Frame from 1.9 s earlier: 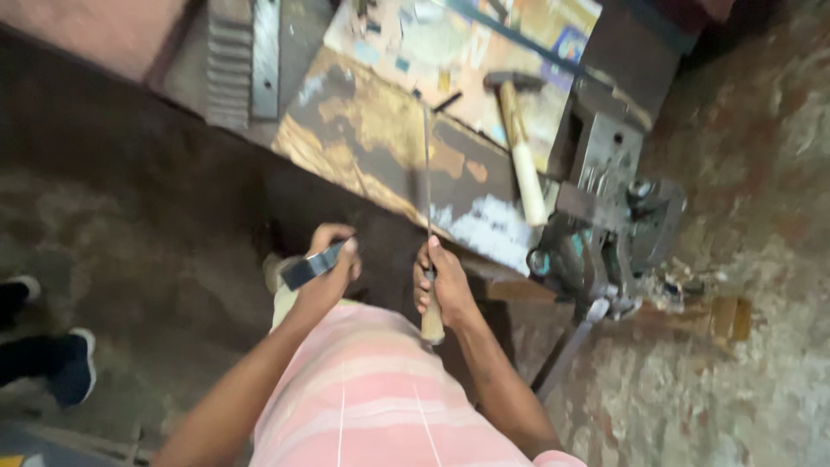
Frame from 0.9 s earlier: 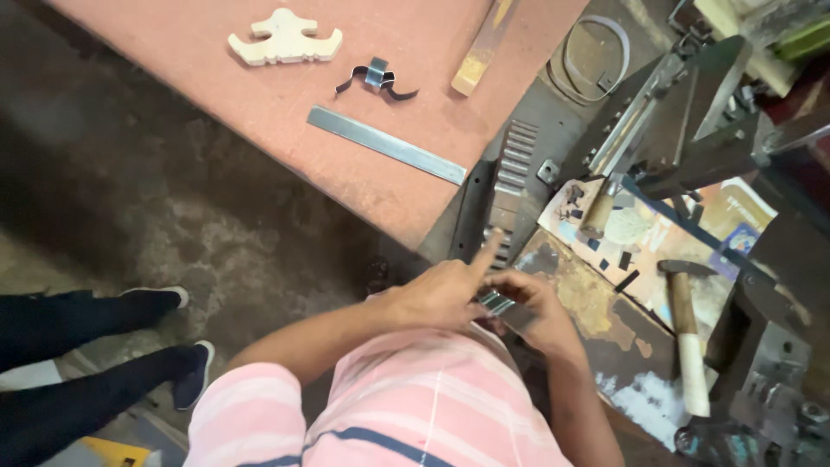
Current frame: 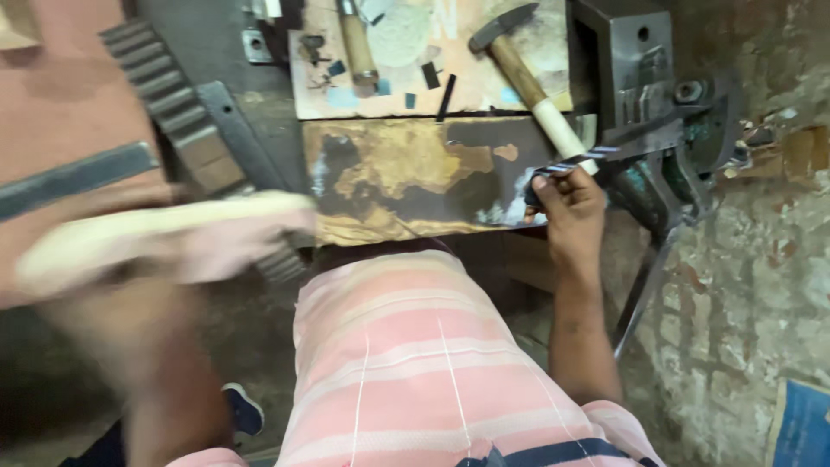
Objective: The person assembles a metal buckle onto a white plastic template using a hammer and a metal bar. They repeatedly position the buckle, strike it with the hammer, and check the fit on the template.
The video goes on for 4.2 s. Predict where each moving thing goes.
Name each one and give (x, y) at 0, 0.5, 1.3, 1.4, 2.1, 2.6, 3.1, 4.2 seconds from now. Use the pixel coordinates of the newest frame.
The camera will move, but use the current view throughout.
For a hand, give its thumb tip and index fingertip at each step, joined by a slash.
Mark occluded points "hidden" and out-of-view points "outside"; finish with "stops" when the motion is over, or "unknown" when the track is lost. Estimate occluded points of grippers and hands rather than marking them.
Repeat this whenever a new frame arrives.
bent notched steel strip: (571, 163) (524, 177) (517, 178) (519, 176) (510, 183) (508, 185) (507, 186) (499, 176)
cream cut-out template: (175, 240) (515, 199) (521, 199) (523, 198) (506, 205) (501, 206) (499, 206) (512, 198)
short hacksaw blade piece: (446, 97) (446, 97) (446, 97) (446, 97) (446, 97) (446, 97) (446, 97) (464, 104)
left hand: (273, 233)/(239, 200) (469, 174)/(472, 151) (480, 212)/(507, 157) (478, 221)/(505, 165) (471, 217)/(497, 167) (474, 207)/(492, 174) (478, 204)/(485, 185) (474, 222)/(495, 170)
right hand: (536, 180)/(539, 177) (568, 193)/(570, 185) (547, 205)/(566, 173) (535, 221)/(565, 172) (518, 230)/(552, 180) (527, 209)/(546, 188) (532, 211)/(547, 184) (482, 105)/(479, 94)

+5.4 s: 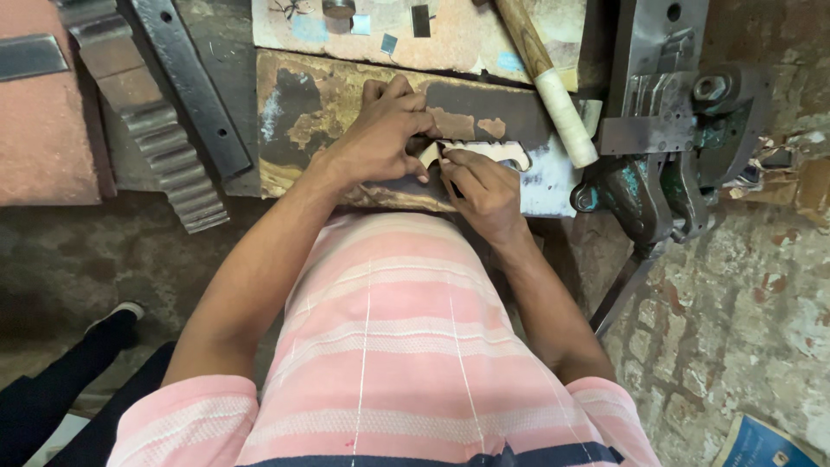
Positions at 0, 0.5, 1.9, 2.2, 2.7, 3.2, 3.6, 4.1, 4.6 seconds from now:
bent notched steel strip: (460, 140) (464, 142) (449, 136) (430, 135) (434, 134) (450, 148) (459, 150) (418, 135) (348, 114)
cream cut-out template: (473, 154) (477, 155) (456, 158) (449, 160) (446, 155) (455, 176) (467, 183) (439, 166) (324, 137)
hammer with white-wrapped handle: (542, 70) (542, 70) (542, 70) (542, 70) (542, 70) (542, 70) (542, 70) (542, 70) (575, 61)
short hacksaw blade piece: (441, 154) (441, 157) (481, 58) stops
left hand: (428, 187)/(431, 137) (425, 182)/(429, 137) (402, 178)/(419, 138) (406, 177)/(420, 135) (409, 170)/(427, 127) (444, 182)/(446, 147) (435, 187)/(422, 148) (422, 121)/(406, 107) (359, 89)/(343, 84)
right hand: (445, 168)/(445, 163) (445, 168)/(448, 165) (454, 198)/(497, 124) (449, 194)/(453, 127) (443, 180)/(449, 126) (447, 208)/(477, 147) (452, 237)/(544, 132) (441, 164)/(500, 149) (537, 82)/(574, 40)

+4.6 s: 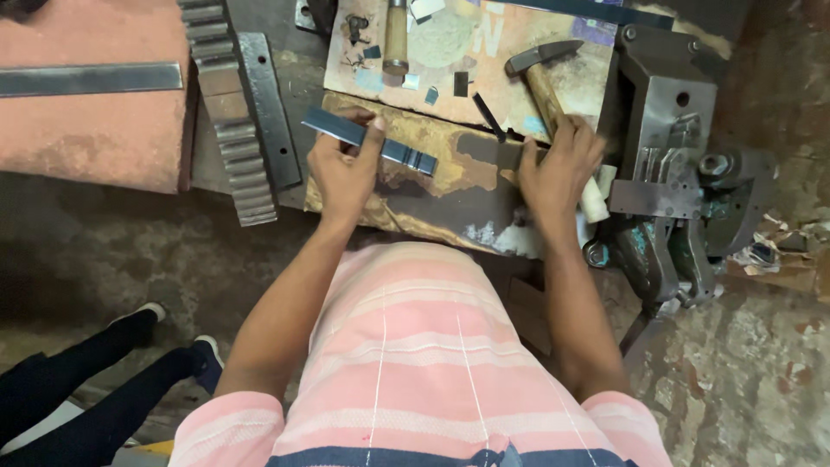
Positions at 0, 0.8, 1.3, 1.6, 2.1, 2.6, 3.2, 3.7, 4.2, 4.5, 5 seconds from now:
bent notched steel strip: (370, 141) (140, 75) (30, 21) outside outside outside outside (323, 140) (467, 176) stops
cream cut-out template: (347, 152) (164, 76) outside outside outside hidden outside (408, 127) (475, 201) stops
hammer with white-wrapped handle: (559, 127) (554, 122) (542, 111) (559, 28) outside outside outside (588, 141) (570, 163) stops
left hand: (381, 123)/(369, 119) (132, 45)/(123, 58) outside outside outside unknown
right hand: (528, 141)/(558, 110) (526, 110)/(547, 106) (528, 96)/(537, 103) (497, 21)/(523, 14) outside outside outside (568, 111)/(574, 100) (507, 203)/(515, 182) (463, 234)/(495, 175) (463, 225)/(477, 172)

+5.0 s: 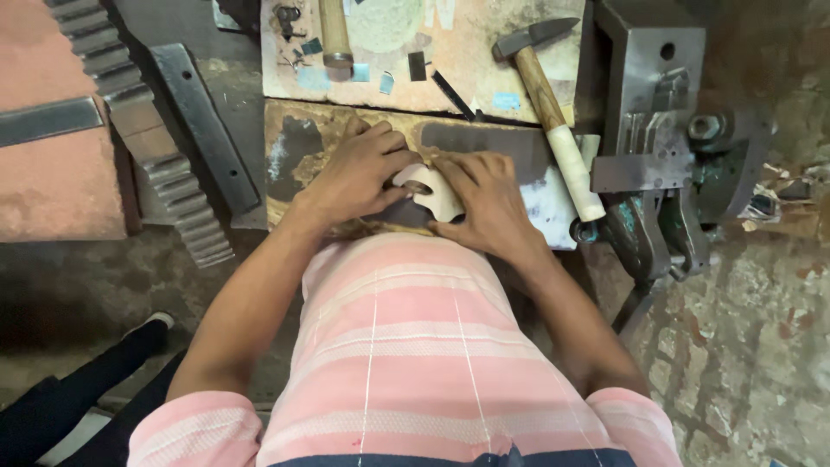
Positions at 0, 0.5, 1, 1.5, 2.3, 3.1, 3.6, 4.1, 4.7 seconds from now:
bent notched steel strip: (431, 165) (437, 162) (435, 176) (481, 151) (559, 147) (665, 82) (672, 76) (673, 75) (649, 85)
cream cut-out template: (437, 191) (447, 191) (428, 207) (423, 204) (414, 185) (414, 185) (414, 185) (414, 185) hidden
steel lever of bending machine: (629, 315) (629, 315) (629, 315) (629, 315) (629, 315) (589, 366) (606, 391) (594, 382) (590, 349)
left hand: (412, 193)/(417, 164) (420, 191)/(393, 137) (404, 179)/(413, 167) (413, 196)/(410, 166) (558, 159)/(558, 146) (646, 98)/(674, 85) (636, 92)/(673, 72) (635, 92)/(671, 70) (651, 74)/(663, 72)
right hand: (432, 223)/(437, 162) (437, 221)/(444, 159) (450, 222)/(456, 183) (487, 193)/(476, 187) (502, 222)/(531, 192) (582, 416)/(601, 429) (591, 424)/(609, 433) (590, 426)/(608, 438) (581, 395)/(596, 408)

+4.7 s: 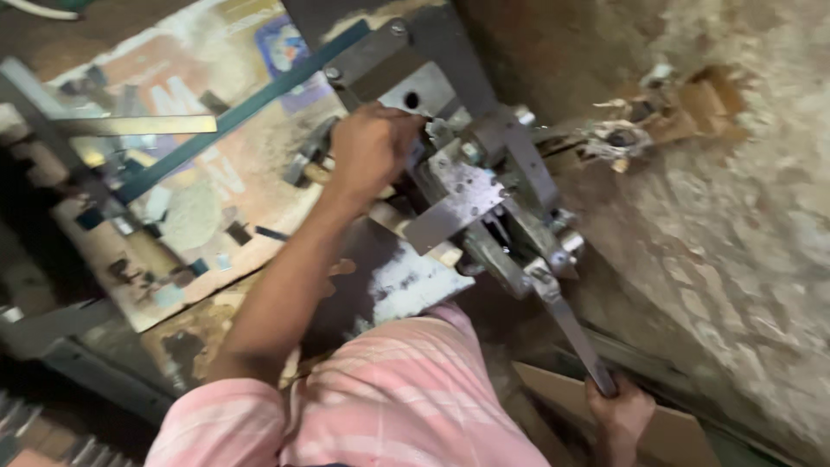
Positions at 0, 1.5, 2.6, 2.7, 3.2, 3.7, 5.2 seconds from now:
bent notched steel strip: (418, 145) (361, 307) (332, 350) (339, 351) (370, 342) (374, 321) outside
cream cut-out template: hidden (259, 347) (308, 406) (310, 409) (322, 427) (319, 410) (213, 375)
hammer with white-wrapped handle: (322, 175) (322, 175) (322, 175) (322, 175) (322, 175) (322, 175) (362, 225)
steel lever of bending machine: (578, 337) (572, 354) stops
left hand: (412, 137)/(421, 129) (283, 341)/(243, 331) (326, 390)/(304, 367) (333, 395)/(307, 378) (348, 416)/(316, 397) (353, 408)/(317, 389) outside
right hand: (597, 385)/(619, 388) (367, 313)/(363, 318) (341, 359)/(340, 359) (348, 362)/(347, 364) (373, 356)/(368, 334) (379, 338)/(368, 325) (348, 210)/(362, 193)

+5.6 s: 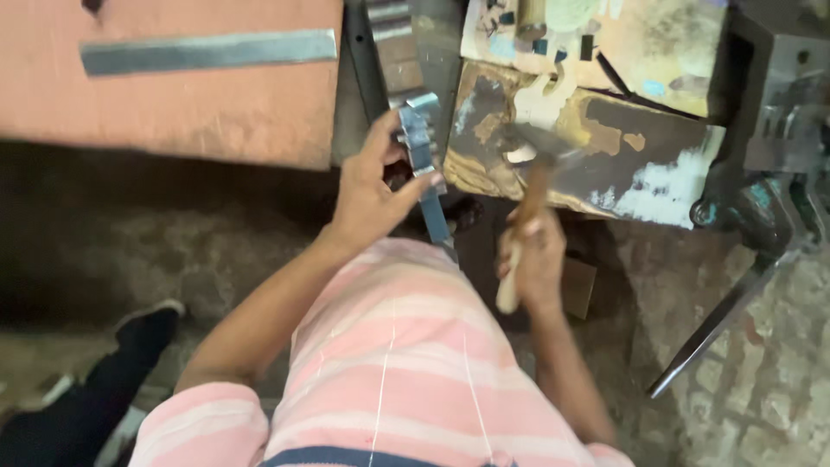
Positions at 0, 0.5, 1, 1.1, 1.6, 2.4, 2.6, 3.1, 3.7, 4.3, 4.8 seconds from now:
bent notched steel strip: (423, 162) (442, 135) (440, 135) (439, 132) (442, 135) (453, 135) (464, 143) (640, 172) (638, 110) (641, 138) (606, 110)
cream cut-out template: (542, 106) (542, 106) (542, 106) (542, 106) (542, 106) (542, 106) (542, 106) (542, 106) (542, 106) (535, 73) (577, 120)
hammer with white-wrapped handle: (528, 218) (475, 266) (466, 265) (464, 253) (457, 260) (497, 259) (564, 243) (752, 150) stops
left hand: (436, 171)/(402, 102) (453, 156)/(428, 79) (452, 156)/(430, 81) (453, 156)/(432, 81) (452, 159)/(431, 85) (460, 153)/(443, 79) (467, 155)/(454, 97) (630, 194)/(651, 178) (402, 309)/(390, 309) (540, 96)/(530, 48) (592, 99)/(567, 75)
right hand: (537, 212)/(519, 213) (477, 293)/(469, 287) (468, 290)/(471, 296) (469, 288)/(468, 292) (461, 291)/(462, 290) (475, 279)/(482, 273) (539, 261)/(526, 273) (666, 184)/(654, 176) (634, 127)/(626, 138) (648, 132)/(630, 150) (612, 121)/(591, 133)

